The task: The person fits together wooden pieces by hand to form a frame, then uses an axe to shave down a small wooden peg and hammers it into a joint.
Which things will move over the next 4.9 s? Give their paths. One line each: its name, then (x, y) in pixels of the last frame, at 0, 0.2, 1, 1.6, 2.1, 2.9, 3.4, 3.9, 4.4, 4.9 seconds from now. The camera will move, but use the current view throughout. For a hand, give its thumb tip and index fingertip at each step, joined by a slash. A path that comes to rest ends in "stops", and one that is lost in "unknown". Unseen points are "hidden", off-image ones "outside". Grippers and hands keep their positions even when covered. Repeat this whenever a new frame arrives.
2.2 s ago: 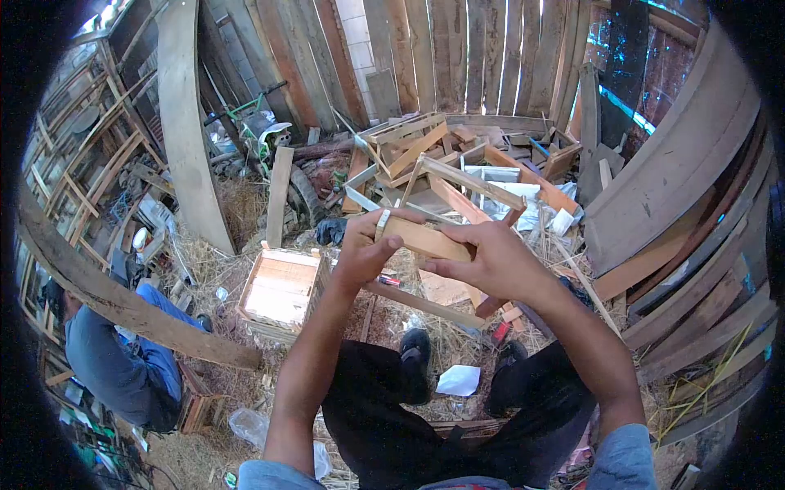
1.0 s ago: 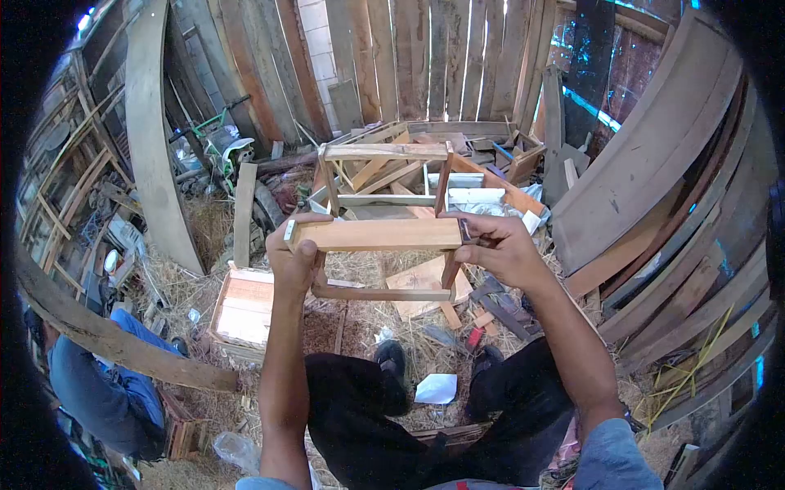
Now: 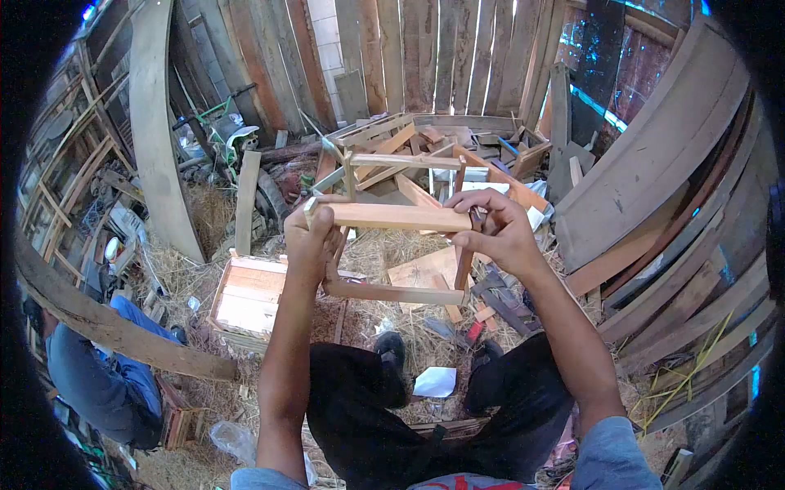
wooden frame: (399, 225) (403, 247) (433, 263) (409, 260) (411, 267) (414, 277) stops
left hand: (327, 206)/(343, 201) (334, 194)/(354, 204) (355, 201)/(349, 195) (415, 229)/(423, 204) (425, 239)/(442, 219) (433, 247)/(436, 237) stops
right hand: (456, 238)/(458, 208) (458, 232)/(457, 207) (445, 216)/(437, 213) (451, 218)/(449, 202) (433, 251)/(434, 240) (434, 257)/(434, 248) stops

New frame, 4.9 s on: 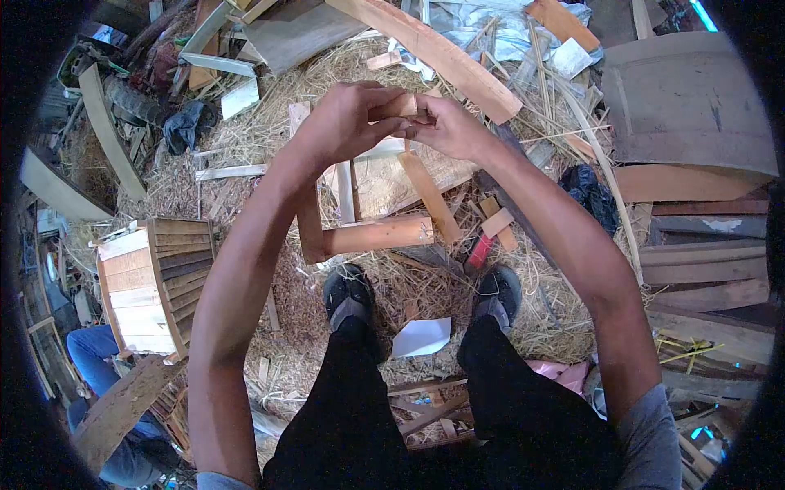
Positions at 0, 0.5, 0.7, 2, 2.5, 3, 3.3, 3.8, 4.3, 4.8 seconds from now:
short wooden slat: (430, 197) (439, 193) (456, 191) (464, 196) stops
left hand: (393, 125)/(396, 96) (395, 126)/(399, 96) (398, 126)/(404, 102) (401, 131)/(405, 104) (407, 129)/(410, 105) (553, 171)/(559, 151) (595, 200)/(598, 194) (572, 202)/(578, 193) (573, 201)/(577, 192) (600, 179)/(602, 173)
right hand: (397, 136)/(394, 112) (424, 186)/(427, 152) (450, 168)/(462, 138) (401, 135)/(393, 114) (408, 138)/(403, 104) (546, 182)/(547, 169) (601, 218)/(601, 214) (585, 206)/(588, 203) (588, 203)/(590, 199) (603, 180)/(601, 179)

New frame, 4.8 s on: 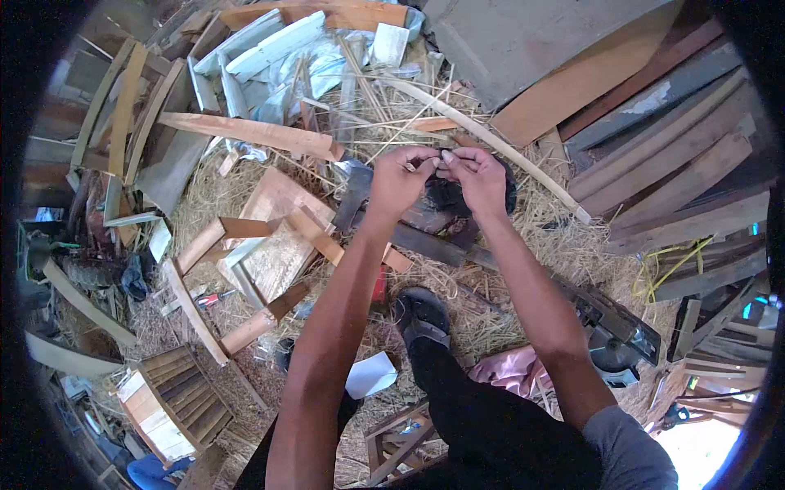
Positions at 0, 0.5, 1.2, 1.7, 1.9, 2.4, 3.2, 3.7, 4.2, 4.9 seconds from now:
axe: (395, 230) (395, 230) (377, 212) (272, 225) (252, 228) stops
small nail: (439, 160) (374, 164) hidden hidden hidden hidden (198, 220) (200, 220) (209, 231) (209, 228)
left hand: (435, 161)/(437, 152) (368, 165)/(369, 160) (182, 240)/(182, 237) (199, 225)/(186, 208) (206, 220)/(199, 204) (210, 225)/(202, 205) (193, 220)/(195, 212) (196, 224)/(197, 215) (206, 235)/(206, 228) (206, 233)/(207, 229)
right hand: (447, 156)/(450, 154) (383, 156)/(380, 154) (363, 230)/(372, 206) (251, 239)/(255, 202) (236, 239)/(235, 210) (240, 239)/(234, 209) (243, 235)/(239, 206) (239, 237)/(234, 209) stops

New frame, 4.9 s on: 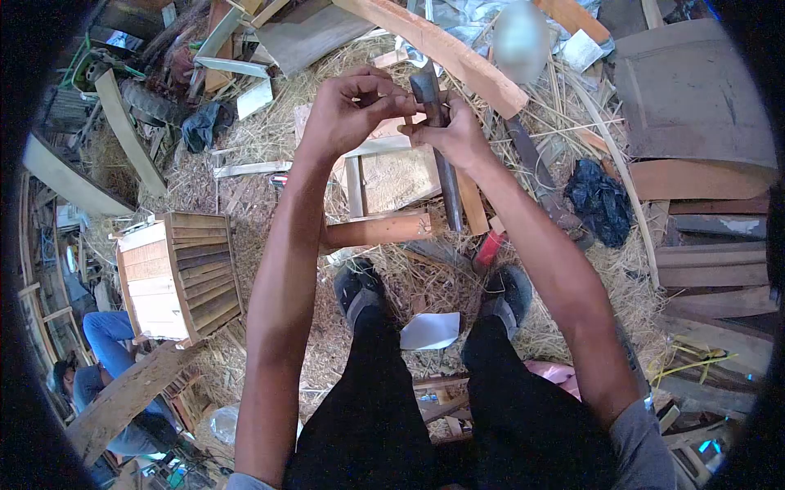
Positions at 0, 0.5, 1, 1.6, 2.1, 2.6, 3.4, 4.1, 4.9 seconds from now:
wooden frame: (361, 174) (359, 176) (356, 178) (348, 183) (336, 190) (341, 182) (370, 171) (366, 172) (348, 174)
axe: (435, 125) (434, 125) (434, 126) (446, 126) (462, 85) (490, 84) (526, 158) (526, 158) (490, 167)
left hand: (402, 101)/(403, 98) (401, 105)/(400, 100) (401, 106)/(401, 100) (401, 114)/(400, 107) (407, 117)/(401, 111) (401, 113)/(399, 111) (405, 113)/(408, 105) stops
right hand: (412, 131)/(419, 98) (414, 130)/(420, 100) (412, 131)/(420, 99) (413, 128)/(433, 100) (439, 107)/(455, 79) (459, 94)/(478, 80) (400, 132)/(396, 98) (401, 131)/(400, 109) (480, 169)/(493, 150)

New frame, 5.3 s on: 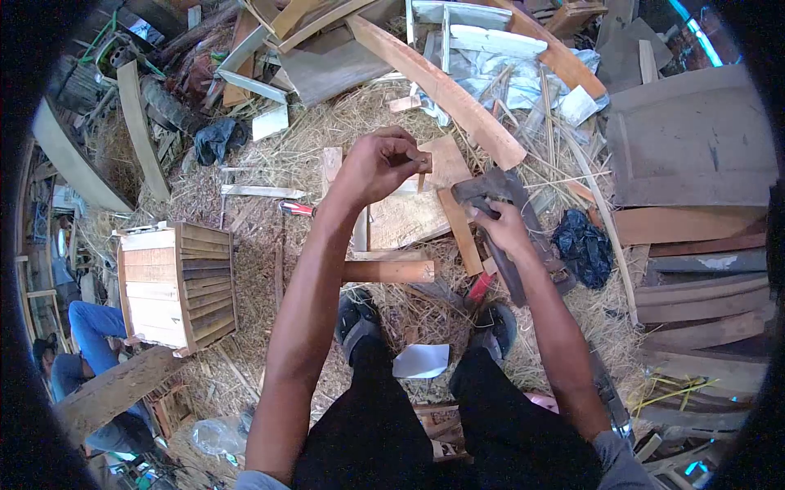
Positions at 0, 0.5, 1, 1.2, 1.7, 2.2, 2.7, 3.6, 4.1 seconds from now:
axe: (493, 214) (469, 163) (464, 161) (466, 161) (461, 161) (480, 153) (485, 157) (471, 158) (464, 152)
left hand: (427, 165)/(423, 162) (419, 170)/(415, 164) (422, 168)/(415, 163) (423, 172)/(417, 163) (419, 172)/(415, 162) (419, 172)/(418, 156) (423, 180)/(424, 153) stops
right hand: (473, 210)/(478, 208) (469, 189)/(475, 168) (467, 188)/(470, 167) (465, 190)/(470, 169) (463, 185)/(468, 170) (474, 181)/(479, 161) (473, 183)/(480, 161) (466, 189)/(473, 165) (462, 180)/(463, 157)

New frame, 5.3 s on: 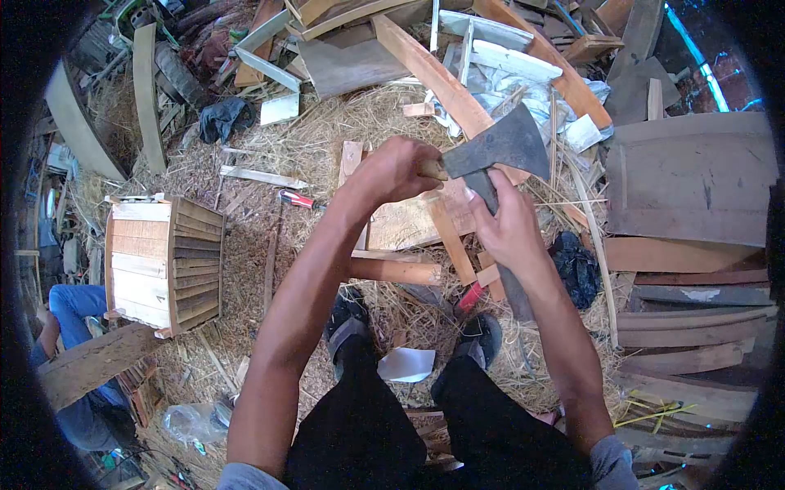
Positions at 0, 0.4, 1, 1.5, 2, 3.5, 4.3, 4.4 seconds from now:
axe: (493, 178) (480, 167) (488, 160) (480, 178) (457, 177) (509, 191) (492, 180) (492, 180)
right hand: (475, 193)/(480, 178) (476, 193)/(478, 172) (481, 188)/(484, 166) (482, 200)/(486, 185) (480, 204)/(475, 172) (492, 207)/(497, 193) (476, 199)/(481, 179) (476, 198)/(480, 179)

